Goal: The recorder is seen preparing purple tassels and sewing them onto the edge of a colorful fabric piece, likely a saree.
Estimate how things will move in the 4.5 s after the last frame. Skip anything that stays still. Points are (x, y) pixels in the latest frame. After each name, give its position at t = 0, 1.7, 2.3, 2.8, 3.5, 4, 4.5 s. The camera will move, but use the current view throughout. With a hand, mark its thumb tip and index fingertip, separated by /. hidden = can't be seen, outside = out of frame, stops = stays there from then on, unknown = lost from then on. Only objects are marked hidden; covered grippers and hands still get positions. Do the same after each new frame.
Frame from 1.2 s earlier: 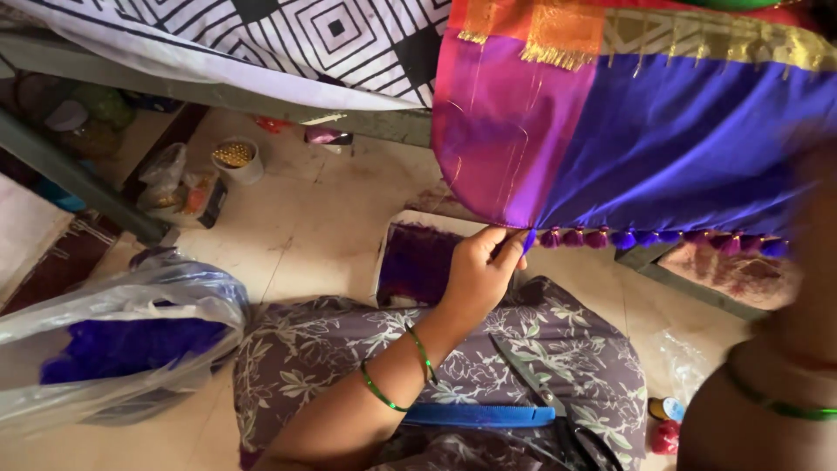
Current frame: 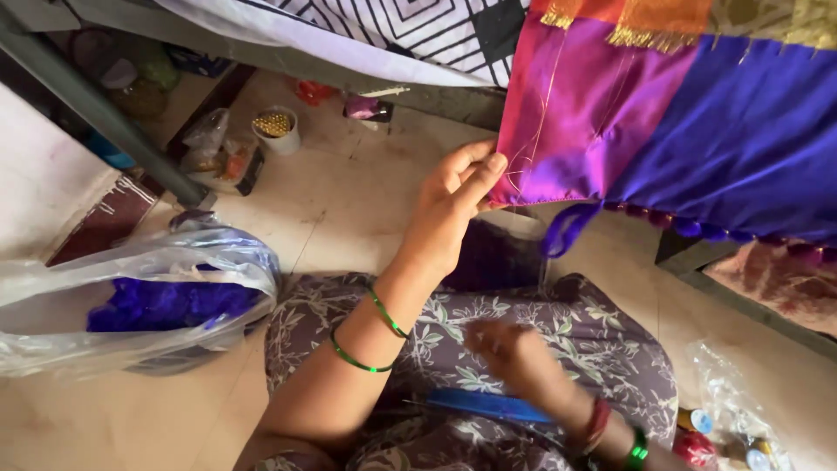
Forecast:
black-handled scissors: (615, 397) (615, 397) (602, 326) (605, 309) (575, 284) (585, 310) (593, 343)
pink and blue saree: (667, 111) (645, 104) (644, 126) (646, 129) (646, 116) (649, 114) (651, 104)
left hand: (494, 159)/(505, 147) (541, 136)/(504, 134) (472, 190)/(473, 218) (475, 191)/(474, 218) (479, 206)/(475, 231) (476, 195)/(478, 222) (440, 243)/(406, 175)
right hand: (468, 352)/(467, 342) (679, 466)/(684, 431) (631, 391)/(610, 383) (641, 383)/(618, 356) (600, 364)/(593, 341) (617, 384)/(604, 361) (604, 410)/(611, 389)

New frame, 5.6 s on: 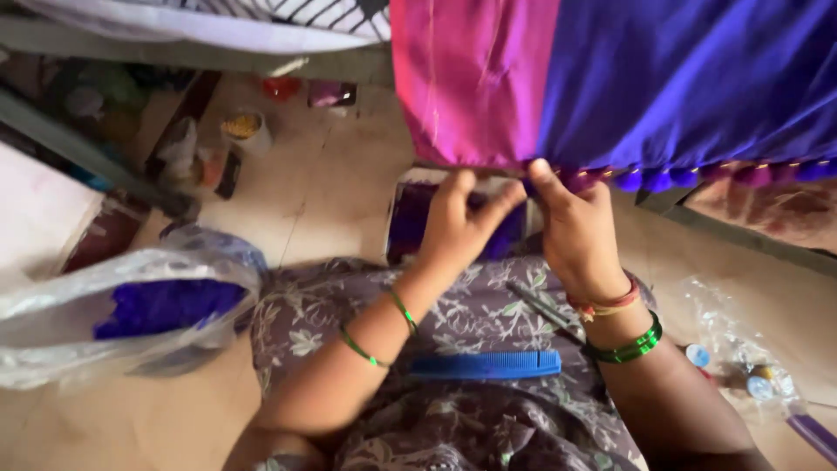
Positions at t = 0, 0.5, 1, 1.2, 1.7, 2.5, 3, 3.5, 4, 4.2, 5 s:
blue comb: (484, 365) (473, 360) (586, 248) (631, 208) (634, 193) (605, 254) (534, 310) stops
pink and blue saree: (588, 79) (594, 146) (592, 81) (594, 64) (594, 65) (593, 61) (611, 66) (598, 111) (500, 126) (482, 132) (606, 103)
long purple thread tassel: (513, 220) (514, 194) (521, 207) (519, 198) (505, 229) (505, 208) (525, 220) (568, 217) (620, 211) (623, 236) (602, 234)
left hand: (518, 190)/(503, 182) (542, 150)/(544, 150) (540, 165)/(525, 177) (533, 161)/(534, 176) (527, 171)/(523, 183) (522, 160)/(522, 177) (529, 206)/(534, 208) (547, 208)/(538, 209) (564, 164)/(563, 178) (571, 167)/(572, 164) (554, 183)/(568, 174)
right hand: (533, 169)/(528, 156) (501, 344)/(483, 335) (587, 255)/(560, 240) (614, 218)/(592, 203) (610, 213)/(583, 193) (587, 263)/(549, 256) (553, 393)/(531, 389) (567, 159)/(550, 159) (578, 227)/(555, 228) (569, 254)/(547, 257) (619, 271)/(595, 285)

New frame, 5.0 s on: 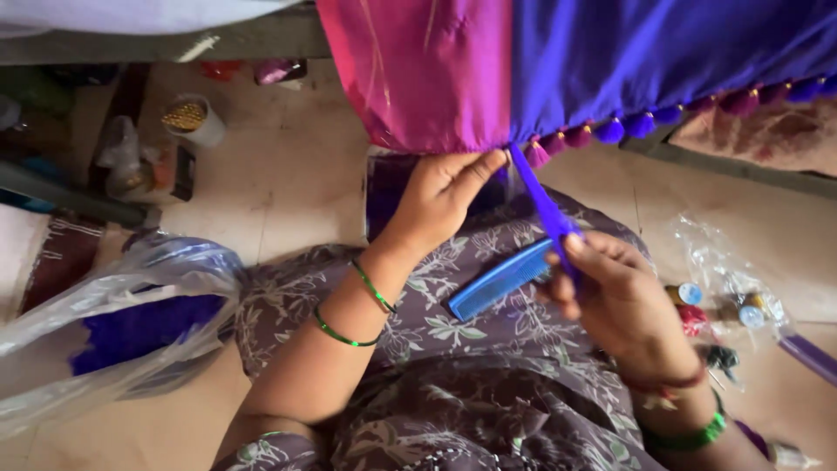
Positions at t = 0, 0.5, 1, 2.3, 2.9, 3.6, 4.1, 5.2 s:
pink and blue saree: (549, 63) (557, 42) (553, 24) (577, 18) (600, 25) (577, 23) (554, 21) (541, 35)
long purple thread tassel: (545, 209) (496, 210) (499, 210) (491, 199) (491, 208) (496, 198) (483, 181) (478, 205)
left hand: (501, 157)/(515, 145) (500, 164)/(521, 168) (477, 165)/(485, 165) (489, 171)/(487, 169) (502, 171)/(509, 172) (503, 166)/(504, 178) (471, 146)/(480, 147) (489, 168)/(487, 179)
right hand: (579, 239)/(557, 257) (496, 246)/(477, 266) (507, 154)/(497, 160) (511, 171)/(498, 173) (687, 23)/(693, 45) (508, 217)/(493, 204) (830, 177)/(810, 169) (522, 181)/(519, 174)

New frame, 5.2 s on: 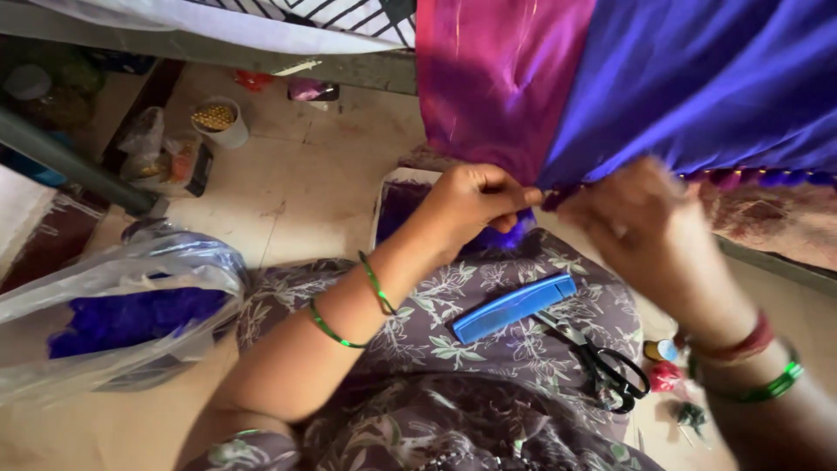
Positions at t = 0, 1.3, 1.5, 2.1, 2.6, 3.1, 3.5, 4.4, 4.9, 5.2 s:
pink and blue saree: (608, 79) (619, 60) (619, 63) (625, 64) (637, 76) (657, 70) (644, 72) (637, 71) stops
long purple thread tassel: (515, 230) (520, 228) (517, 230) (513, 235) (510, 239) (534, 197) (541, 223) (530, 213) (523, 207) (541, 223)
left hand: (534, 196)/(528, 206) (533, 201)/(537, 191) (525, 203)/(530, 189) (512, 198)/(517, 182) (528, 204)/(531, 195) (535, 199)/(538, 183) (543, 201)/(535, 192) (547, 198)/(534, 197) (554, 204)/(552, 194) (547, 198)/(541, 198)
right hand: (571, 213)/(570, 206) (552, 201)/(553, 181) (574, 201)/(572, 190) (522, 167)/(514, 158) (572, 211)/(567, 203) (542, 174)/(537, 161) (565, 193)/(560, 192) (550, 194)/(550, 193) (584, 203)/(578, 193) (576, 183)/(572, 151)

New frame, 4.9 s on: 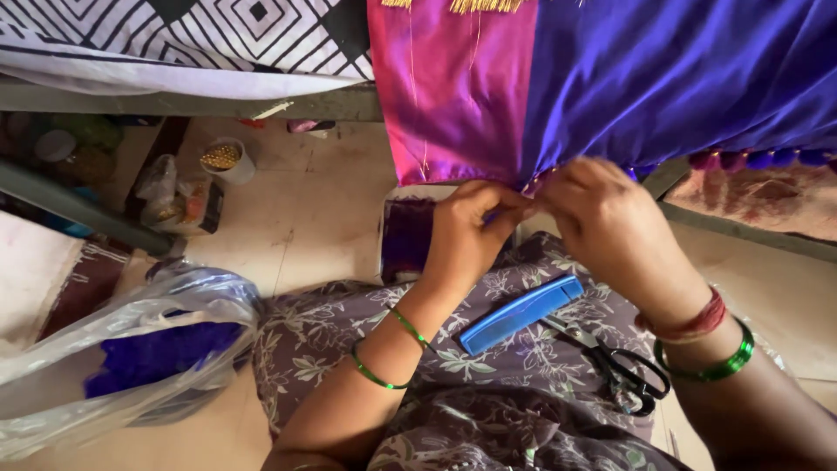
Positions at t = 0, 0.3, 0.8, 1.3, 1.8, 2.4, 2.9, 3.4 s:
pink and blue saree: (578, 79) (582, 78) (576, 78) (583, 80) (586, 77) (580, 78) (572, 80) (554, 82)
long purple thread tassel: (494, 216) (515, 229) (504, 235) (504, 242) (500, 228) (494, 234) stops
thin gold thread: hidden hidden hidden (530, 204) (521, 202) (510, 199) (502, 195) hidden
left hand: (524, 209)/(521, 201) (518, 204)/(513, 204) (513, 198)/(508, 199) (516, 212)/(512, 212) (523, 222)/(520, 213) (486, 201)/(491, 186) (480, 192)/(474, 197) (501, 199)/(499, 197)
right hand: (549, 206)/(542, 197) (538, 188)/(529, 158) (534, 191)/(525, 178) (548, 192)/(553, 185) (540, 179)/(547, 178) (533, 203)/(534, 193) (547, 201)/(522, 194) (517, 187)/(515, 182)

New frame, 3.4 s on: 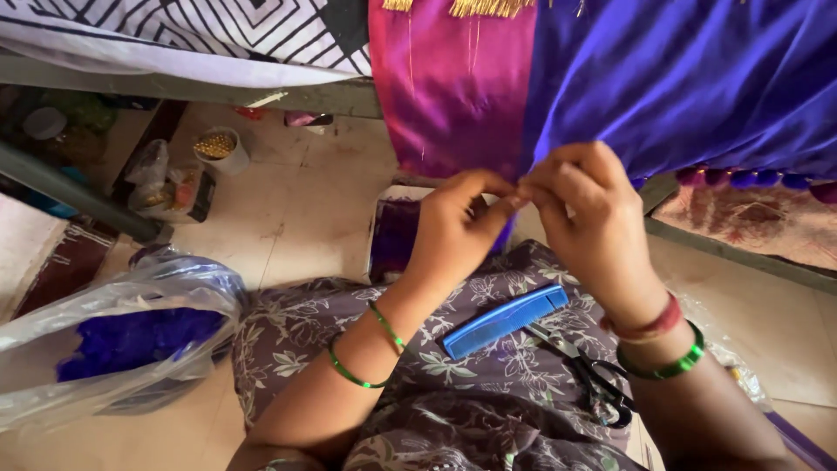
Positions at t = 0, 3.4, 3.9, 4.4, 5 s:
black-handled scissors: (575, 358) (575, 358) (575, 358) (575, 358) (600, 402)
pink and blue saree: (579, 85) (678, 60) (701, 52) (742, 37) (742, 37)
long purple thread tassel: (504, 233) hidden (584, 253) (545, 218) (534, 206)
left hand: (515, 200)/(513, 197) outside unknown

